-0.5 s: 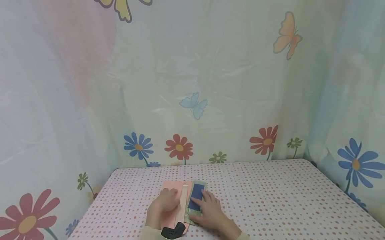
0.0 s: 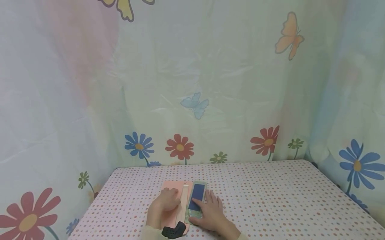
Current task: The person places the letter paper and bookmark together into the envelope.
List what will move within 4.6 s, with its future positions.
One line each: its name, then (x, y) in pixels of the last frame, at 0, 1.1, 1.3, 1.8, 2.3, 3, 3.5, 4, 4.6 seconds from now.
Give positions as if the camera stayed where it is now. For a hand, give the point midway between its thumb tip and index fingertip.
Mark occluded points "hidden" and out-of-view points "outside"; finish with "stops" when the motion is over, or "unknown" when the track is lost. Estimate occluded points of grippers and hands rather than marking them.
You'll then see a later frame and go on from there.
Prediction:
green letter paper with blue bookmark: (196, 201) (187, 202) (186, 202) (185, 203) (184, 203) (182, 204) stops
right hand: (198, 209) (194, 212) (193, 213) (192, 214) (193, 212) (192, 215) (190, 217) (190, 218) unknown

